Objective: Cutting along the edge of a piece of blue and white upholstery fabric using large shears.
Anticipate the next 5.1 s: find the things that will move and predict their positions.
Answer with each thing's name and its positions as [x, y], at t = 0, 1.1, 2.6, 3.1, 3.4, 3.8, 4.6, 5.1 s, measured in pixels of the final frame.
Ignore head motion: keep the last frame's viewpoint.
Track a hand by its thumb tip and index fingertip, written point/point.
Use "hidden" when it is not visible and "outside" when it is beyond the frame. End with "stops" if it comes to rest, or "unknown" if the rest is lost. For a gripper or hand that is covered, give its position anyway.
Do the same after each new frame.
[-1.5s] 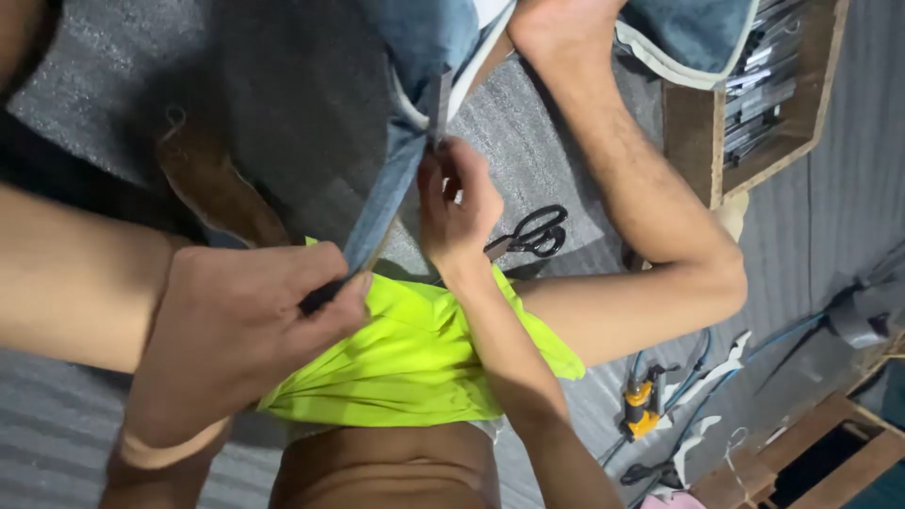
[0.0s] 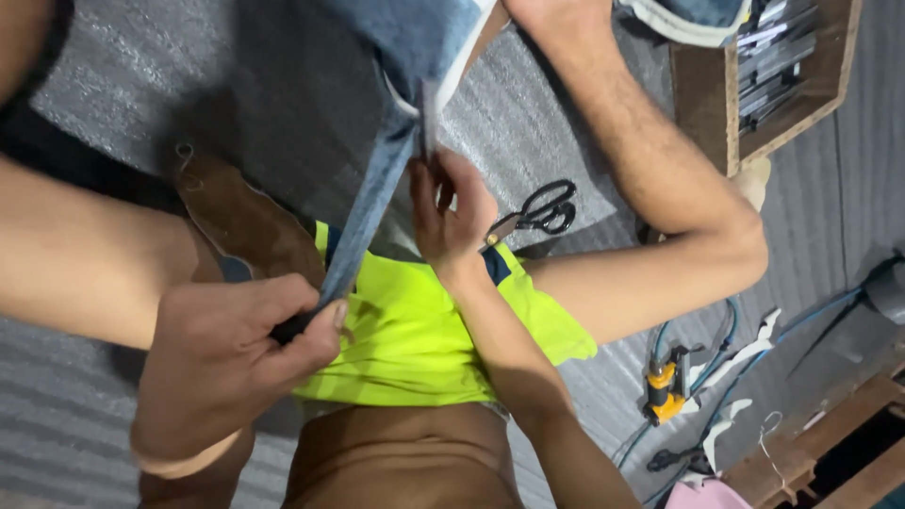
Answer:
blue and white upholstery fabric cover: [417, 42] [421, 46] [375, 58] [382, 69] [367, 91] [368, 100] [379, 94] [387, 87]
strip of metal staples: [428, 119] [422, 136] [453, 131] [434, 148] [400, 132] [399, 145] [408, 170] [401, 168]
left hand: [344, 311]/[319, 319] [327, 364]/[296, 367] [215, 251]/[133, 165] [371, 179]/[341, 201] [373, 198]/[352, 225] [390, 213]/[366, 239] [388, 224]/[363, 255] [388, 230]/[365, 265]
right hand: [419, 165]/[433, 158] [413, 182]/[429, 172] [434, 181]/[450, 160] [404, 196]/[424, 187] [389, 182]/[411, 160] [392, 196]/[417, 180] [403, 203]/[422, 191] [401, 201]/[420, 187]

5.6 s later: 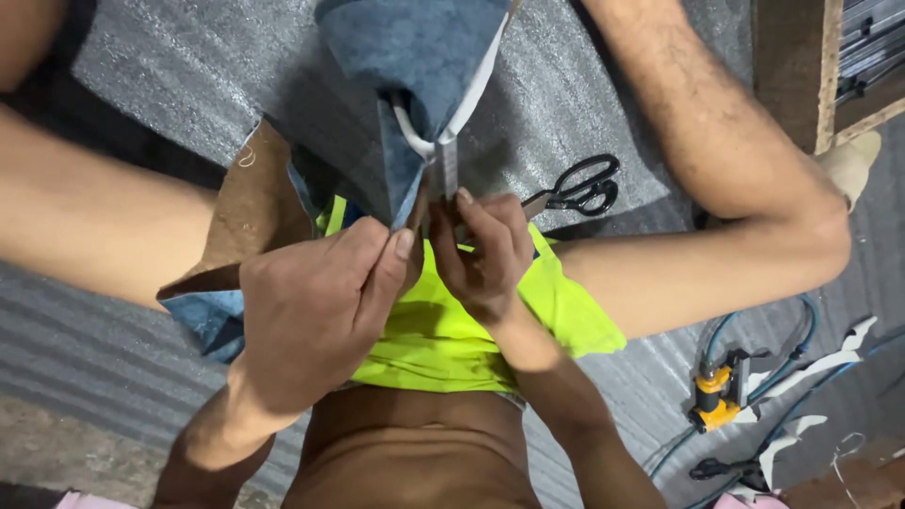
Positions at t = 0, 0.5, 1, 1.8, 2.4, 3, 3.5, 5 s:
blue and white upholstery fabric cover: [424, 59] [425, 58] [426, 57] [411, 54] [407, 53] [399, 63] [393, 57] outside
strip of metal staples: [448, 167] [459, 171] [439, 162] [440, 169] [443, 147] [456, 137] [456, 158] [490, 104]
left hand: [407, 234]/[377, 269] [399, 248]/[368, 283] [388, 263]/[359, 298] [379, 274]/[342, 307] [368, 296]/[329, 326] [353, 321]/[318, 348] [330, 333]/[297, 358] [402, 85]/[378, 108]
right hand: [442, 204]/[463, 195] [440, 206]/[465, 203] [431, 197]/[452, 188] [434, 201]/[450, 201] [434, 187]/[451, 187] [431, 190]/[456, 190] [431, 200]/[455, 199] [462, 165]/[482, 146]

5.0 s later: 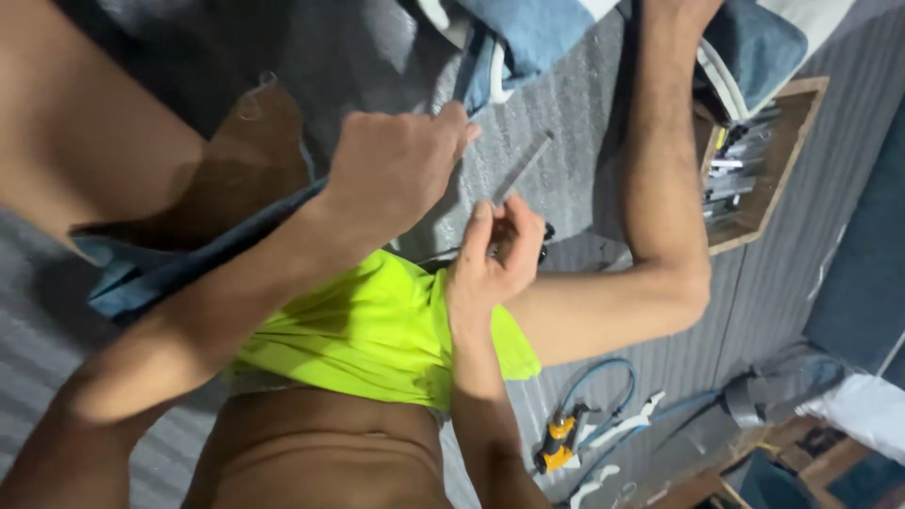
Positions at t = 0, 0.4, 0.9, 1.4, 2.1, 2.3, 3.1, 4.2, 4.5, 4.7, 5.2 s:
blue and white upholstery fabric cover: [516, 35] [511, 45] [514, 38] [507, 32] [491, 33] [494, 34] [485, 29] [476, 21] [476, 16] [472, 17] [463, 16]
strip of metal staples: [523, 167] [523, 95] [535, 102] [538, 100] [525, 107] [505, 129] [516, 103] [501, 112] [489, 127] [503, 110] [492, 112]
left hand: [477, 134]/[443, 143] [481, 137]/[447, 154] [488, 148]/[457, 162] [479, 156]/[441, 173] [473, 164]/[440, 181] [465, 164]/[430, 182] [459, 167]/[424, 183] [443, 177]/[406, 193] [431, 185]/[388, 207] [430, 185]/[391, 204] [422, 193]/[382, 217]
right hand: [483, 208]/[508, 197] [486, 138]/[508, 120] [489, 145]/[511, 128] [490, 141]/[515, 131] [474, 147]/[502, 135] [472, 165]/[494, 154] [471, 142]/[495, 130] [471, 146]/[493, 136] [458, 161]/[481, 153] [470, 142]/[491, 137] [459, 147]/[483, 137]

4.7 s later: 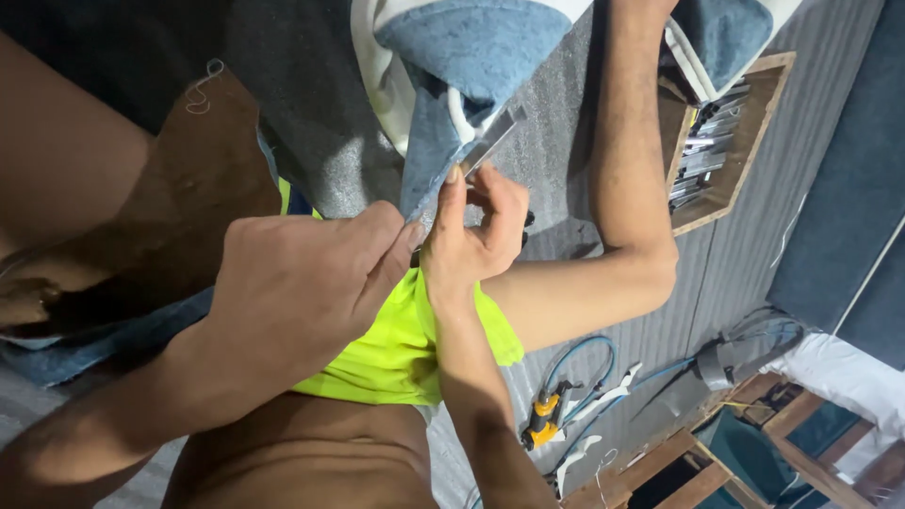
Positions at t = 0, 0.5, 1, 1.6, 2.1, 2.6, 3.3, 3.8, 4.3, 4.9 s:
blue and white upholstery fabric cover: [467, 59] [453, 59] [444, 56] [439, 55] [436, 60] [419, 57] [384, 76] [376, 84] [371, 98] [362, 124]
strip of metal staples: [491, 140] [481, 142] [487, 130] [491, 138] [473, 164] [473, 154] [460, 169] [469, 156] [468, 152] [459, 160]
left hand: [417, 243]/[374, 262] [409, 254]/[363, 278] [400, 257]/[359, 281] [395, 277]/[348, 304] [384, 305]/[332, 326] [373, 332]/[318, 352] [331, 392]/[284, 409] [332, 409]/[286, 422] [321, 429]/[270, 448] [306, 453]/[251, 468]
right hand: [455, 171]/[477, 168] [442, 175]/[469, 168] [450, 166]/[477, 161] [449, 171]/[475, 166] [439, 193]/[466, 183] [435, 186]/[463, 180] [424, 203]/[450, 194] [436, 201]/[463, 189] [437, 205]/[466, 194] [431, 215]/[460, 204]

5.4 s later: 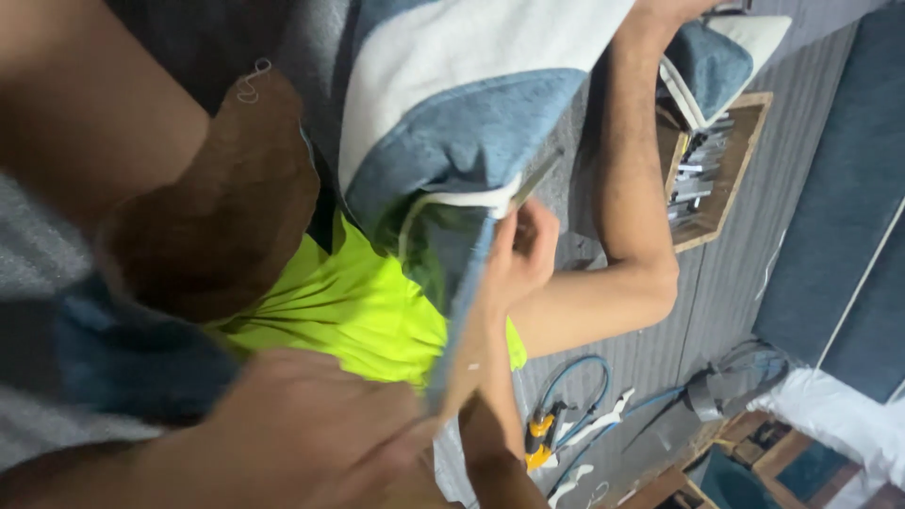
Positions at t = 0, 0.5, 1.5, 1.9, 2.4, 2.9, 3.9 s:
blue and white upholstery fabric cover: [452, 124] [483, 128] outside outside outside outside outside
strip of metal staples: [537, 175] [586, 149] stops
left hand: [427, 439]/[393, 426] [415, 226]/[372, 127] unknown
right hand: [504, 209]/[517, 200] [483, 327]/[579, 257] [390, 294]/[393, 275] [405, 159]/[439, 120] [414, 140]/[411, 121] [388, 158]/[397, 141] [373, 174]/[377, 156]

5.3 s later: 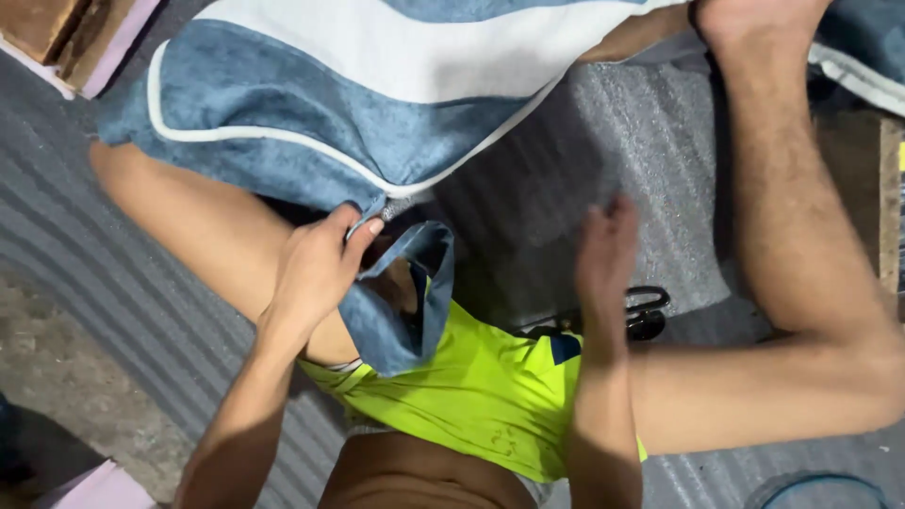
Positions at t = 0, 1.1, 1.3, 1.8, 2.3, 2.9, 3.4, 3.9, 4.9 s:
blue and white upholstery fabric cover: [389, 106] [451, 181] [407, 176] [330, 184] [310, 177] [315, 176] [321, 179] [347, 179] [411, 177]
strip of metal staples: hidden [467, 263] [455, 270] [456, 276] [459, 276] [454, 268] [449, 279] [460, 273] [447, 243]
left hand: [372, 217]/[352, 226] [415, 309]/[403, 315] [408, 306]/[396, 313] [390, 300]/[366, 312] [383, 294]/[346, 308] [378, 298]/[348, 307] [378, 297]/[344, 311] [370, 248]/[372, 222] [408, 238]/[396, 237]
right hand: [598, 209]/[598, 199] [461, 311]/[475, 285] [464, 315]/[478, 290] [475, 309]/[476, 296] [481, 313]/[481, 284] [479, 305]/[477, 281] [475, 312]/[473, 289] [471, 315]/[478, 289] [457, 286]/[463, 258]

